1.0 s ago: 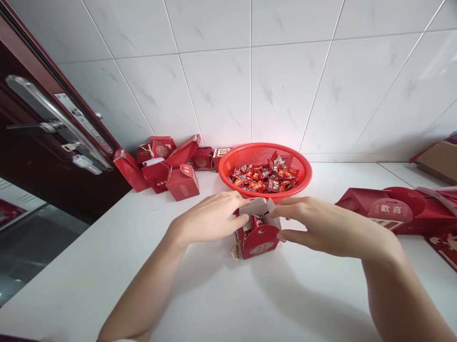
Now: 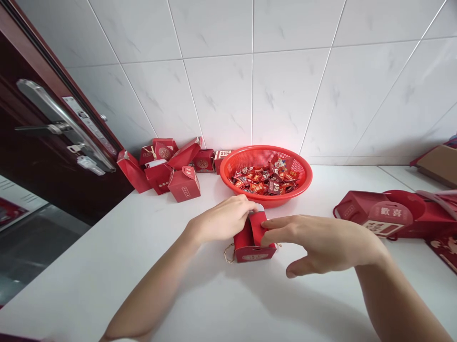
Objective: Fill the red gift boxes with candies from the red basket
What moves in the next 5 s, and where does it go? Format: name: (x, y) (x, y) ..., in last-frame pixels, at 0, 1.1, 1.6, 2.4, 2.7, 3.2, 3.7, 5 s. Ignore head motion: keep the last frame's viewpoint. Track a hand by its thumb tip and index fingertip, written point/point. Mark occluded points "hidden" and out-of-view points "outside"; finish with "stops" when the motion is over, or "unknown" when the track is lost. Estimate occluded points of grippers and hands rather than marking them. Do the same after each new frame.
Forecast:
red gift box with gold emblem and cord handle: (253, 238) (255, 249) (261, 256) (262, 256) (261, 249) (257, 239) (258, 237) (263, 236)
left hand: (246, 214)/(262, 220) (248, 223)/(249, 222) (258, 248)/(258, 238) (263, 268)/(255, 243) (256, 254)/(254, 231) (248, 239)/(254, 222) (247, 241)/(254, 225) (257, 250)/(257, 223)
right hand: (285, 271)/(266, 259) (277, 246)/(272, 247) (277, 242)/(278, 239) (275, 241)/(267, 228) (279, 240)/(269, 223) (314, 213)/(285, 207) (311, 216)/(284, 209) (293, 227)/(286, 214)

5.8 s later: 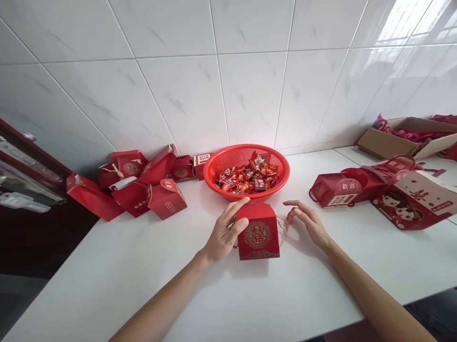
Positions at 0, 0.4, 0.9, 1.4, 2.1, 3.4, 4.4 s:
red gift box with gold emblem and cord handle: (258, 232) (258, 240) (269, 241) (273, 240) (380, 225) stops
red gift box with double-happiness label and arched flaps: (166, 199) (166, 199) (166, 199) (166, 199) (166, 199) (167, 201) (255, 236)
left hand: (246, 218)/(250, 199) (247, 213)/(253, 210) (267, 249)/(264, 224) (263, 243)/(260, 226) (387, 244)/(355, 225) (152, 190)/(150, 186) (243, 209)/(246, 216)
right hand: (293, 208)/(283, 206) (289, 221)/(271, 211) (281, 235)/(269, 213) (276, 231)/(267, 215) (329, 290)/(324, 283) (272, 233)/(265, 234) (282, 223)/(273, 215)

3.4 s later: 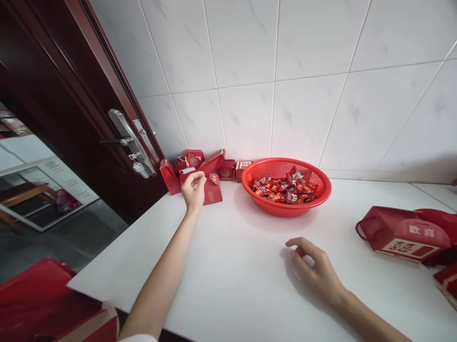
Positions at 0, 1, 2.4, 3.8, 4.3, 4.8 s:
red gift box with double-happiness label and arched flaps: (211, 190) (276, 244) (279, 261) (287, 251) (278, 247) (277, 246)
left hand: (204, 177)/(204, 174) (269, 211)/(270, 220) (266, 249)/(287, 231) (287, 284)/(276, 232) (268, 272)/(275, 228) (266, 271)/(272, 225)
right hand: (295, 249)/(288, 248) (308, 240)/(299, 229) (295, 269)/(284, 245) (315, 241)/(319, 241) (303, 243)/(309, 249) (303, 243)/(309, 248)

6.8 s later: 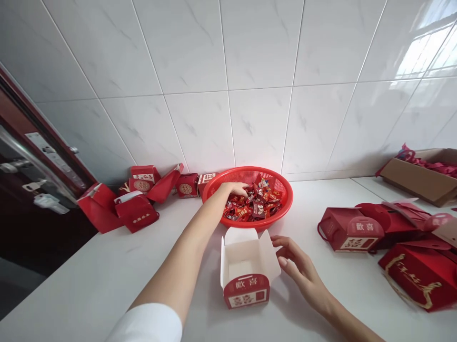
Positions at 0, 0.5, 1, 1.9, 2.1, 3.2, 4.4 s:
left hand: (249, 200)/(251, 193) (242, 198)/(245, 191) (233, 185)/(238, 178) (235, 202)/(237, 191) (236, 200)/(237, 191) (235, 191)/(239, 189) unknown

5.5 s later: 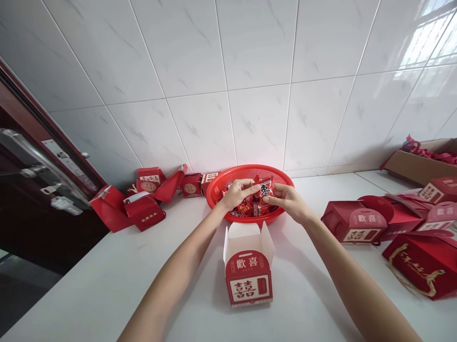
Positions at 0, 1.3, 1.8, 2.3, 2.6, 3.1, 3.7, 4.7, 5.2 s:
bunch of red wrapped candies: (266, 189) (274, 182) (279, 177) (267, 184) (270, 182) (276, 180) (267, 184) (265, 189) (265, 188)
left hand: (265, 185)/(253, 195) (253, 211)/(262, 209) (258, 187)/(258, 187) (260, 191)/(261, 190) (251, 178)/(248, 191) (253, 208)/(251, 204) (253, 184)/(250, 181) (259, 192)/(259, 191) (258, 191)/(257, 188)
right hand: (262, 198)/(258, 192) (268, 191)/(268, 184) (272, 182)/(272, 179) (264, 188)/(263, 188) (267, 185)/(265, 184) (271, 180)/(270, 180) (261, 186)/(273, 193) (260, 192)/(266, 194) (258, 193)/(264, 194)

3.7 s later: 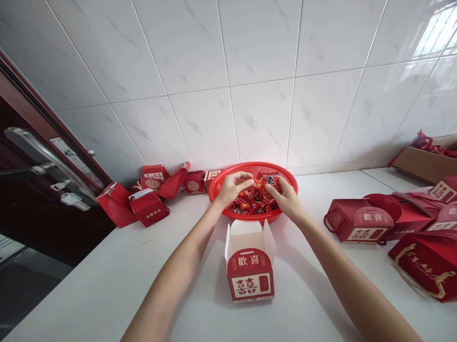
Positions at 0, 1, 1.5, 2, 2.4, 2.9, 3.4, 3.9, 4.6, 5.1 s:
left hand: (255, 181)/(252, 178) (261, 189)/(261, 188) (260, 189)/(259, 186) (258, 183)/(258, 187) (243, 174)/(245, 180) (236, 201)/(240, 195) (237, 181)/(237, 181) (226, 172)/(221, 169) (226, 177)/(229, 177) (231, 189)/(237, 189)
right hand: (264, 183)/(275, 190) (262, 189)/(268, 192) (260, 190)/(266, 191) (261, 187)/(264, 188) (263, 188)/(266, 188) (266, 184)/(269, 185) (269, 182)/(269, 183) (267, 183)/(270, 184) (265, 184)/(269, 184) (264, 184)/(272, 190)

